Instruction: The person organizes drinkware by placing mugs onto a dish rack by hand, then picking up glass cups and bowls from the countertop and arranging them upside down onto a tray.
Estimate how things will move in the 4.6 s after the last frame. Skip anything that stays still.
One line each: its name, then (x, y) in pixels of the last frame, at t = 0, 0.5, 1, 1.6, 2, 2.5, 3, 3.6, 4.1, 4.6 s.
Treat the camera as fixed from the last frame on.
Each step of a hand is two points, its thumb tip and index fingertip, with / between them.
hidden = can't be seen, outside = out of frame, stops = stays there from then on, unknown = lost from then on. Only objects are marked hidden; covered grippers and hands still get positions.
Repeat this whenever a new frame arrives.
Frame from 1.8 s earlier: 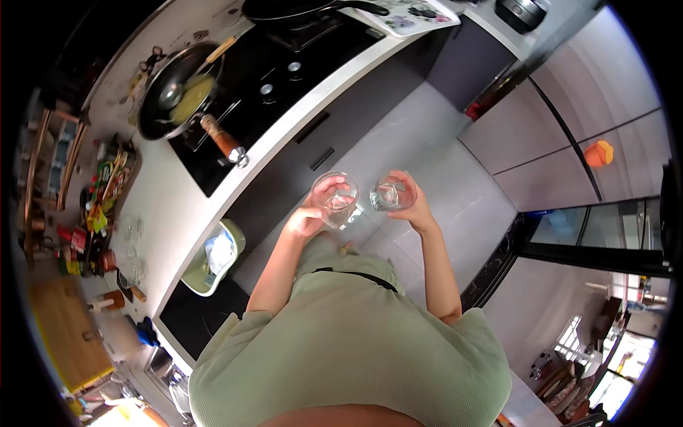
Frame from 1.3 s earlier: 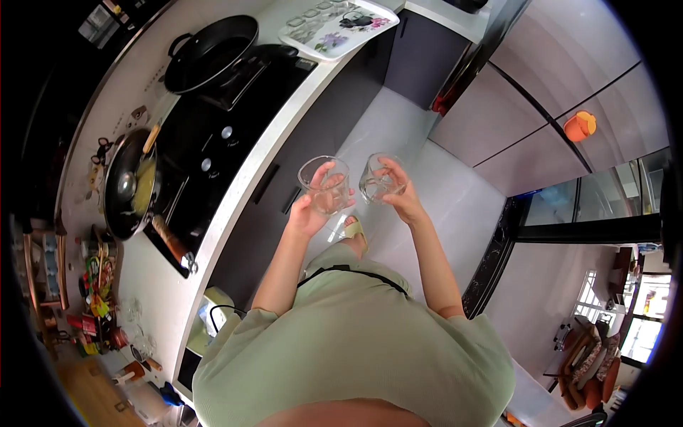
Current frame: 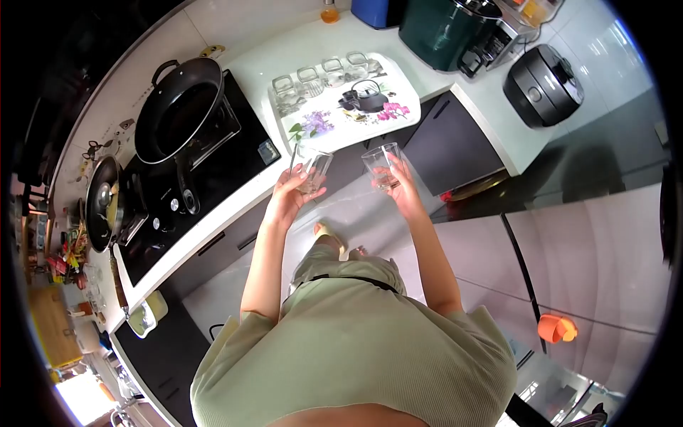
clear square-based drinking glass: (311, 171) (290, 127) (292, 112) (293, 110) (294, 107) (293, 108) (288, 108) (288, 108) (288, 108) hidden
clear square-based drinking glass: (384, 167) (358, 114) (337, 100) (320, 101) (317, 102) (316, 98) (315, 97) (315, 97) (315, 97) hidden
left hand: (305, 174)/(304, 164) (294, 133)/(282, 110) (285, 118)/(288, 96) (285, 112)/(291, 94) (285, 111)/(292, 89) (290, 115)/(289, 87) (294, 108)/(281, 84) (260, 163)/(239, 143) (201, 290)/(178, 283) (171, 337)/(155, 335)
right hand: (392, 166)/(386, 154) (353, 111)/(361, 104) (337, 104)/(334, 79) (323, 102)/(311, 81) (321, 104)/(307, 81) (320, 101)/(308, 80) (320, 87)/(312, 77) (270, 141)/(256, 134) (195, 258)/(181, 254) (162, 317)/(150, 315)

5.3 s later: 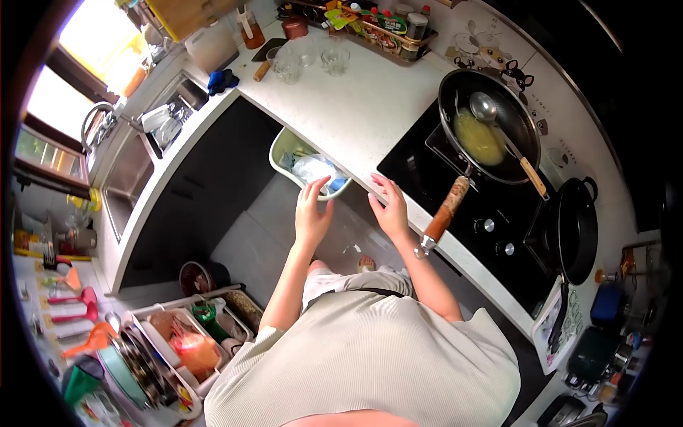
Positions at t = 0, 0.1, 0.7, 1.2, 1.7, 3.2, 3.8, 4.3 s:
clear square-based drinking glass: hidden hidden (282, 64) (282, 64) (282, 64) (272, 52) (280, 46) (271, 44)
clear square-based drinking glass: hidden hidden (331, 52) (331, 52) (331, 52) (344, 41) (343, 40) (351, 46)
left hand: (329, 202)/(328, 178) (317, 190)/(316, 165) (239, 135)/(238, 115) (249, 91)/(248, 73) (268, 69)/(264, 47) (264, 52)/(273, 31) (271, 39)/(284, 32) (263, 49)/(267, 25)
right hand: (371, 196)/(374, 176) (365, 185)/(369, 168) (298, 119)/(303, 103) (311, 66)/(320, 52) (321, 50)/(338, 34) (337, 44)/(344, 24) (343, 42)/(328, 30) (334, 48)/(356, 32)

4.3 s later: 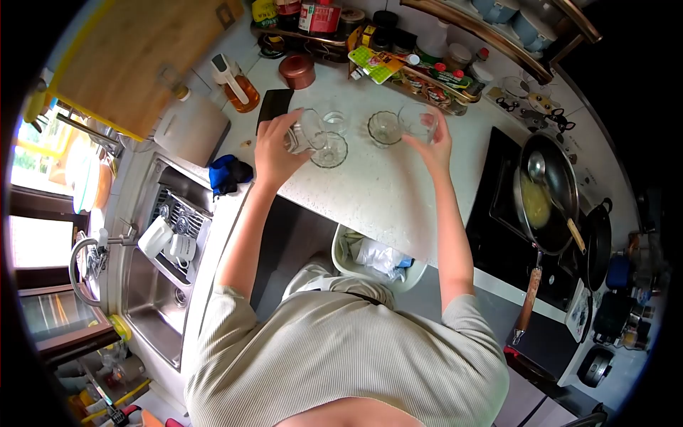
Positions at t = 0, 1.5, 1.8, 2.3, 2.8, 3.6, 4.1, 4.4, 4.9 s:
clear square-based drinking glass: (304, 130) (436, 346) (470, 375) (505, 377) (542, 352) (567, 352) (576, 335) (585, 323) (588, 316)
clear square-based drinking glass: (417, 122) (459, 377) (480, 398) (504, 400) (544, 379) (566, 368) (579, 347) (585, 334) (591, 320)
left hand: (305, 150)/(303, 112) (429, 382)/(458, 351) (464, 403)/(488, 380) (497, 400)/(521, 380) (540, 374)/(555, 353) (571, 367)/(576, 352) (580, 347)/(583, 334) (588, 335)/(593, 321) (590, 325)/(597, 315)
right hand: (405, 135)/(427, 106) (455, 403)/(478, 368) (479, 417)/(497, 390) (502, 412)/(517, 395) (547, 391)/(555, 373) (570, 374)/(574, 363) (584, 354)/(585, 344) (590, 340)/(590, 333) (593, 325)/(596, 318)

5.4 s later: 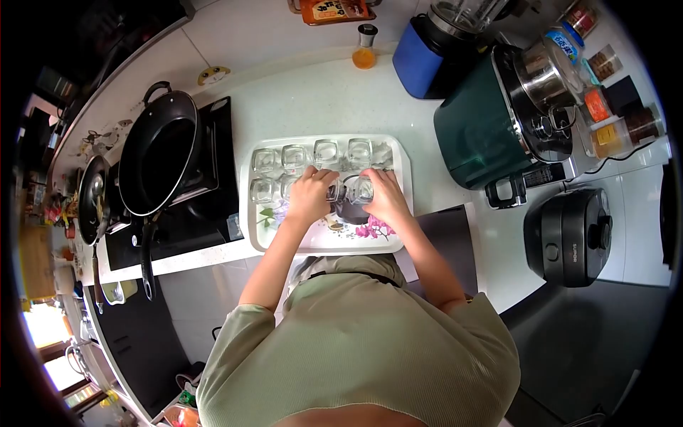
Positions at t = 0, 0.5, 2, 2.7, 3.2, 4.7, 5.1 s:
clear square-based drinking glass: (332, 190) (332, 187) (327, 171) (327, 171) hidden hidden hidden
clear square-based drinking glass: (361, 189) (356, 187) (354, 176) (354, 176) hidden hidden hidden
left hand: (320, 198)/(336, 176) (322, 194)/(336, 172) (231, 259)/(223, 246) (168, 341)/(160, 335) (133, 342)/(126, 337) (88, 307)/(83, 303) (85, 283)/(79, 279)
right hand: (368, 204)/(363, 176) (364, 199)/(353, 172) (255, 253)/(236, 243) (169, 331)/(155, 327) (130, 326)/(119, 320) (86, 269)/(83, 257) (84, 246)/(86, 239)

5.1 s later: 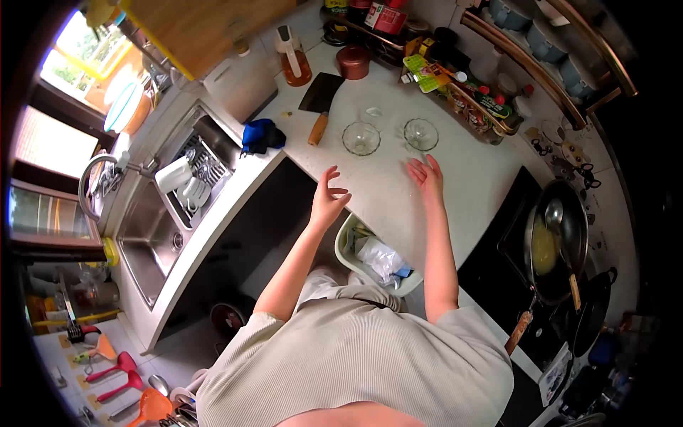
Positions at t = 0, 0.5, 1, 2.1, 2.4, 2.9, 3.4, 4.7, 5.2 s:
footed glass bowl with scalloped rim: (361, 139) (361, 142) (363, 142) (410, 132) (408, 135) (391, 136) (338, 196) (451, 417) outside
footed glass bowl with scalloped rim: (419, 135) (421, 137) (415, 129) (464, 165) (473, 172) (483, 192) (463, 252) outside outside
left hand: (348, 196)/(336, 167) (362, 165)/(342, 127) (368, 161)/(355, 121) (402, 136)/(433, 119) (402, 144)/(432, 124) (402, 161)/(388, 115) (342, 212)/(338, 177) outside/(472, 407) outside/(496, 422)
right hand: (422, 163)/(424, 154) (410, 154)/(435, 138) (406, 143)/(430, 128) (456, 183)/(452, 159) (462, 187)/(462, 166) (462, 197)/(498, 185) (458, 250)/(478, 248) outside/(481, 422) outside

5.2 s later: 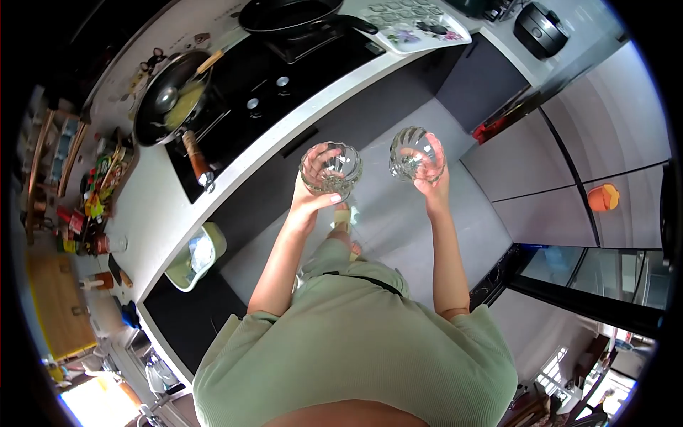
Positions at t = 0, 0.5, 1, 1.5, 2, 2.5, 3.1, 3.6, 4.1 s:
footed glass bowl with scalloped rim: (331, 171) (394, 93) (420, 59) (425, 39) (410, 29) stops
footed glass bowl with scalloped rim: (415, 156) (448, 80) (465, 54) (462, 38) (447, 28) (432, 24) (428, 27) stops
left hand: (341, 198)/(323, 142) (401, 117)/(391, 76) (416, 50)/(415, 55) (436, 45)/(417, 32) (414, 36)/(398, 23) (404, 34)/(399, 24) (404, 33)/(400, 22) (409, 35)/(408, 27) (410, 35)/(406, 25)
right hand: (411, 180)/(427, 133) (450, 94)/(460, 69) (484, 55)/(468, 49) (479, 33)/(458, 32) (448, 26)/(442, 27) (441, 30)/(438, 18) (438, 28)/(430, 21) (432, 30)/(425, 23) (426, 32)/(419, 19)

